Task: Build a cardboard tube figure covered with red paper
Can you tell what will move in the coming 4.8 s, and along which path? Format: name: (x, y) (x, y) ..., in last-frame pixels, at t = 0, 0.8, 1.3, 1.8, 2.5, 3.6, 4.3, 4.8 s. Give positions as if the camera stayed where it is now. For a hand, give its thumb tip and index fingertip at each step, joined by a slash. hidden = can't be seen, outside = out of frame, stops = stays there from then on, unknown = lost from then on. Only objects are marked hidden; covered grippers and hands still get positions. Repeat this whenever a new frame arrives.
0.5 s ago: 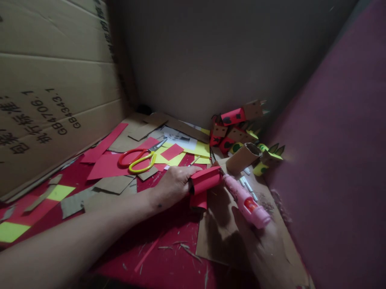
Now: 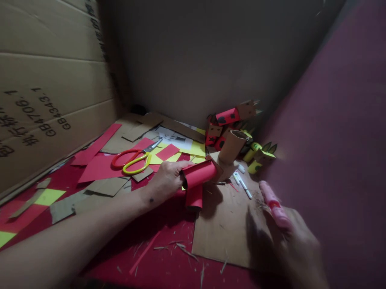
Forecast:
cardboard box-and-tube figure with red paper: (221, 166) (242, 182) (240, 185) (238, 186) (243, 187) (246, 191) (247, 192) (270, 192)
left hand: (191, 173)/(200, 171) (196, 192)/(213, 177) (200, 199)/(221, 183) (199, 201)/(224, 188) (196, 201)/(227, 183) (216, 193)/(215, 185) (215, 198)/(216, 186) (201, 192)/(206, 185)

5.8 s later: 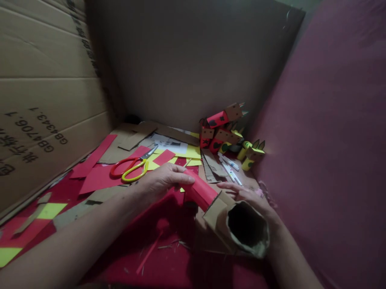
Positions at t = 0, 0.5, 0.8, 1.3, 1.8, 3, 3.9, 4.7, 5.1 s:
cardboard box-and-tube figure with red paper: (222, 215) (209, 227) (210, 221) (212, 221) (211, 222) (213, 224) (210, 234) (246, 227) (236, 223)
short red paper-covered tube: (191, 203) (191, 203) (191, 203) (191, 203) (191, 203) (191, 203) (191, 203) (191, 203) (195, 186)
left hand: (196, 182)/(195, 184) (198, 185)/(196, 184) (210, 200)/(199, 162) (208, 198)/(196, 160) (207, 194)/(195, 160) (199, 178)/(189, 154) (202, 181)/(202, 164) (194, 171)/(192, 163) (203, 199)/(195, 175)
right hand: (233, 193)/(224, 185) (205, 197)/(192, 193) (205, 191)/(198, 186) (204, 190)/(198, 185) (205, 189)/(196, 185) (205, 191)/(199, 182) (204, 209)/(187, 190) (249, 184)/(212, 176) (234, 179)/(212, 179)

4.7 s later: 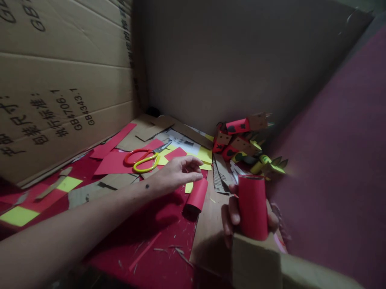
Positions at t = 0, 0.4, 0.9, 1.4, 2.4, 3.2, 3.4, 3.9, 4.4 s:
cardboard box-and-tube figure with red paper: (255, 258) (243, 249) (231, 251) (230, 261) (240, 182) (232, 181) (236, 183) (233, 182) (240, 180)
short red paper-covered tube: (197, 197) (201, 193) (195, 175) (193, 172) (193, 172) (193, 172) (193, 172) (193, 172) hidden
left hand: (205, 177)/(204, 168) (209, 208)/(203, 180) (200, 178)/(197, 160) (218, 218)/(222, 183) (210, 184)/(208, 162) (201, 191)/(221, 188) (204, 199)/(224, 192) (200, 200)/(225, 190) (205, 206)/(226, 193)
right hand: (266, 208)/(223, 187) (249, 198)/(223, 191) (233, 199)/(219, 198) (227, 217)/(221, 210) (241, 192)/(244, 184) (236, 191)/(235, 177) (226, 202)/(224, 181) (226, 200)/(223, 183) (230, 195)/(229, 183)

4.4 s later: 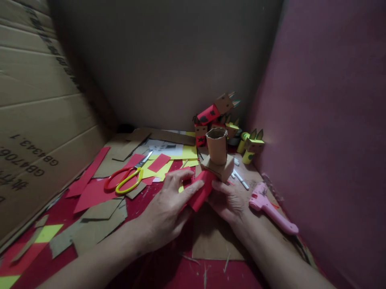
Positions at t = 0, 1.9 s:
cardboard box-and-tube figure with red paper: (217, 166) (211, 223)
left hand: (189, 203)/(206, 183) (182, 185)/(184, 185)
right hand: (211, 183)/(210, 172) (214, 193)/(199, 190)

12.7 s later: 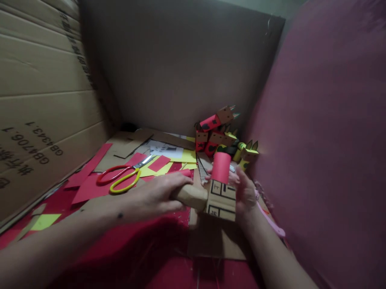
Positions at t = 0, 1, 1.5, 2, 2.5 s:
cardboard box-and-tube figure with red paper: (220, 199) (217, 179) (227, 181) (222, 181) (224, 180)
left hand: (184, 207)/(196, 190) (189, 194)/(194, 197) (186, 200)/(193, 200) (175, 183)/(180, 175) (182, 186)/(187, 170)
right hand: (232, 167)/(217, 166) (208, 198)/(213, 191) (208, 203)/(216, 184) (207, 205)/(210, 183) (205, 205)/(210, 185)

